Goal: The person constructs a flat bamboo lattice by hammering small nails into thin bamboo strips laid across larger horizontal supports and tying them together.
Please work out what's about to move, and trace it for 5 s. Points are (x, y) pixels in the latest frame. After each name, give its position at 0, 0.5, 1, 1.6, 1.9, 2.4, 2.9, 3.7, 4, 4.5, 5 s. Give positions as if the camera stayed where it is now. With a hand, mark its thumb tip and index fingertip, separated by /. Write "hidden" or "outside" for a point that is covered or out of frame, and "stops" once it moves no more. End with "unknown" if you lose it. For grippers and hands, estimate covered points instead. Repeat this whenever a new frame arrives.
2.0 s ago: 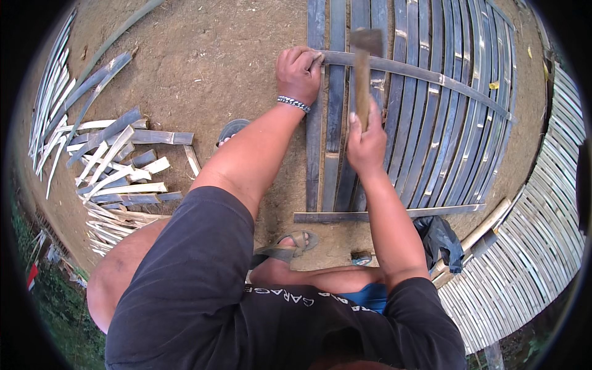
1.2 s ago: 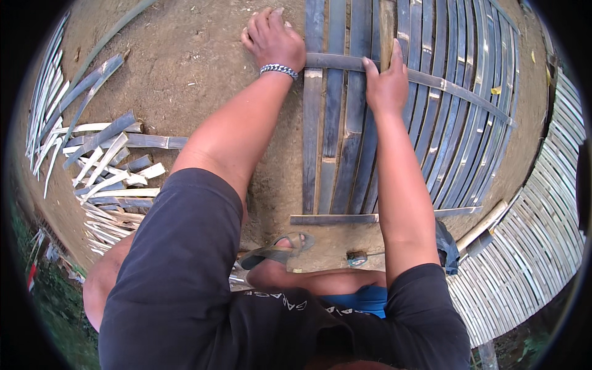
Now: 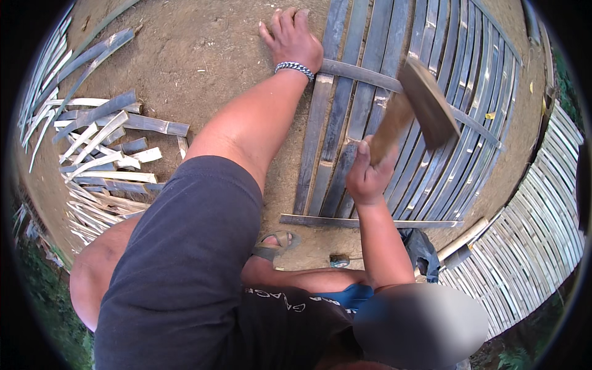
hatchet with wooden handle: (405, 113) (413, 144) (413, 94) (398, 86) stops
long thin bamboo cross strip: (396, 85) (417, 94) (432, 101) (426, 98) (425, 96) (424, 96) (423, 96) (428, 98) (429, 98) (436, 101) (439, 104)
left hand: (306, 32)/(304, 12) (307, 32)/(302, 11) (307, 33)/(304, 11) (307, 33)/(304, 13) (305, 32)/(302, 13) (306, 32)/(300, 13) (306, 34)/(301, 13) (304, 35)/(300, 13) (302, 32)/(298, 11) (284, 26)/(282, 7) (280, 25)/(280, 9)
right hand: (364, 145)/(377, 127) (356, 142)/(371, 124) (371, 132)/(389, 113) (333, 79)/(341, 55) (329, 72)/(333, 59) (329, 72)/(333, 62) (329, 74)/(337, 69) (331, 76)/(340, 68) (320, 70)/(331, 72) (317, 65)/(314, 66) (313, 63)/(313, 64)

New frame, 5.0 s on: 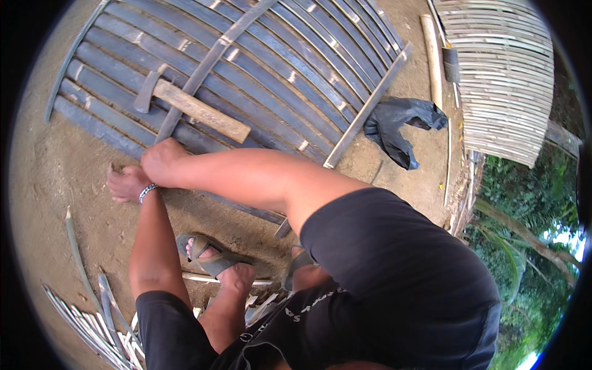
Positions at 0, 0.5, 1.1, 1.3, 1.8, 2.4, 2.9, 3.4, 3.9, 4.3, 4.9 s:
hatchet with wooden handle: (190, 105) (182, 102) (195, 147) (188, 156) (211, 138) (169, 213) (173, 193) (205, 141) (179, 180) (245, 115) (253, 114)
long thin bamboo cross strip: (213, 55) (195, 71) (192, 76) (191, 76) (191, 79) (194, 78) (194, 78) (194, 78) (194, 78) (196, 78) (203, 69)
left hand: (125, 167)/(112, 165) (130, 166)/(114, 162) (131, 163)/(114, 161) (131, 164)/(115, 161) (131, 163)/(115, 159) (147, 175)/(122, 182) (155, 181)/(124, 182) (150, 167)/(128, 176) (150, 167)/(121, 187) (158, 166)/(142, 163) (144, 164)/(147, 167)
right hand: (153, 166)/(155, 162) (224, 129)/(219, 93) (220, 182)/(220, 175) (217, 188)/(216, 181) (240, 168)/(236, 147) (212, 220)/(201, 193) (209, 214)/(198, 181) (232, 153)/(229, 148) (214, 185)/(214, 176) (263, 140)/(267, 120) (196, 163)/(194, 144)

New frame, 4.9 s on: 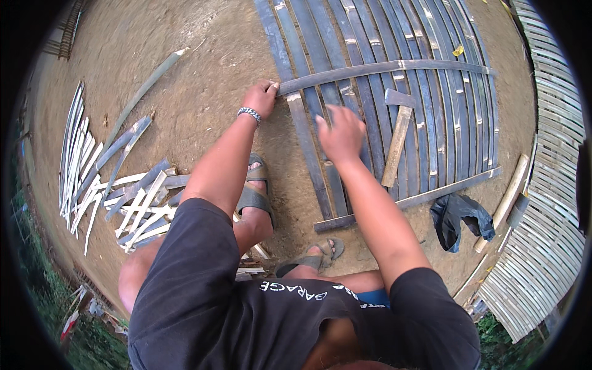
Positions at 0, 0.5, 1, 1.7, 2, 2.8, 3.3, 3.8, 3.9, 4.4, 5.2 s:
right hand: (320, 119)/(332, 106) (291, 87)/(301, 83) (295, 85)/(303, 82) (298, 88)/(306, 88) (295, 90)/(304, 92) (300, 88)/(306, 83) (298, 93)/(307, 89) (298, 93)/(306, 91) (298, 91)/(305, 87) (299, 92)/(301, 82) (298, 87)/(302, 82)

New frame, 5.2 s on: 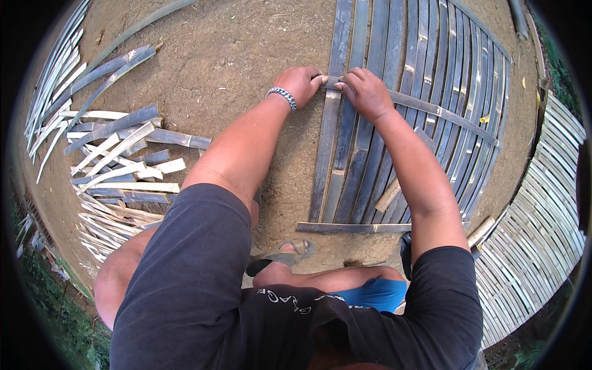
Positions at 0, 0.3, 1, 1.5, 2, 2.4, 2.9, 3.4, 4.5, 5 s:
long thin bamboo cross strip: (421, 105) (421, 106) (422, 106) (422, 106) (422, 106) (423, 106) (422, 107) (424, 106) (452, 129) (472, 158)
left hand: (325, 78)/(318, 78) (325, 79)/(317, 79) (324, 80)/(317, 80) (325, 81)/(319, 81) (325, 78)/(319, 77) (323, 79)/(318, 78) (321, 80)/(317, 80) (313, 77)/(307, 79) (306, 65)/(306, 50) (308, 72)/(317, 63)
right hand: (340, 85)/(346, 81) (341, 85)/(346, 81) (337, 89)/(339, 89) (337, 91)/(341, 93) (334, 83)/(350, 82) (337, 86)/(347, 84) (335, 88)/(344, 86) (321, 91)/(336, 90) (340, 197)/(347, 187) (341, 197)/(343, 192)

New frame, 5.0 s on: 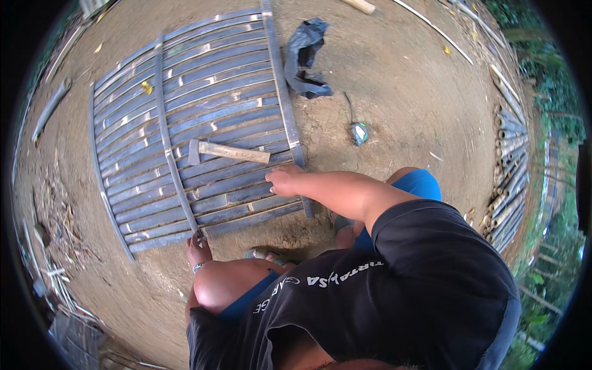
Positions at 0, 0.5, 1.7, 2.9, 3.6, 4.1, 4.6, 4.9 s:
left hand: (204, 239)/(197, 235) (190, 230)/(187, 235) (252, 221)/(242, 224) (251, 232)/(238, 237) (250, 226)/(238, 231) (213, 231)/(207, 237) (197, 224)/(202, 228) (187, 230)/(193, 235)
right hand: (274, 190)/(272, 183) (280, 192)/(278, 186) (284, 170)/(290, 152) (295, 232)/(292, 206) (289, 233)/(287, 210) (306, 246)/(305, 222) (315, 229)/(313, 204) (347, 174)/(345, 145)

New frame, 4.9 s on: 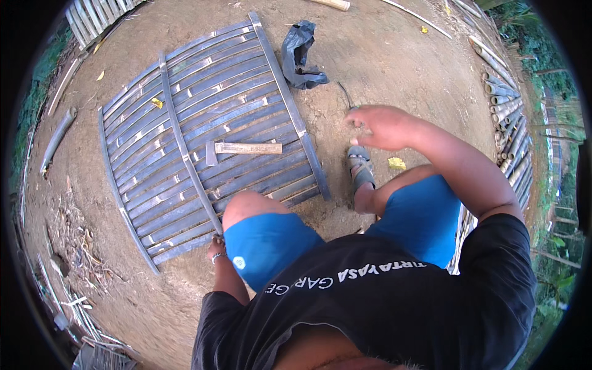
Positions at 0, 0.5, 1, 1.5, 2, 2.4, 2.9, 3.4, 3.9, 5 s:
long thin bamboo cross strip: (179, 137) (179, 137) (179, 137) (179, 137) (179, 137) (179, 137) (179, 137) (179, 137) (179, 137) (192, 179)
small nail: hidden hidden hidden hidden hidden (287, 56) (222, 204) (216, 213) (218, 212) hidden
left hand: (211, 234)/(217, 240) (205, 265)/(206, 268) (224, 306)/(224, 311) (234, 285)/(226, 288) (232, 268)/(225, 270) (223, 239)/(218, 238) (204, 223)/(195, 218) (206, 221)/(197, 217) (219, 219)/(194, 226) (225, 220)/(214, 221)
right hand: (356, 141)/(350, 120) (306, 62)/(301, 61) (293, 72)/(292, 74) (297, 67)/(297, 66) (329, 50)/(333, 52) (288, 55)/(289, 52) (223, 205)/(224, 202) (217, 211)/(215, 210) (220, 209)/(216, 209) (222, 215)/(219, 213)

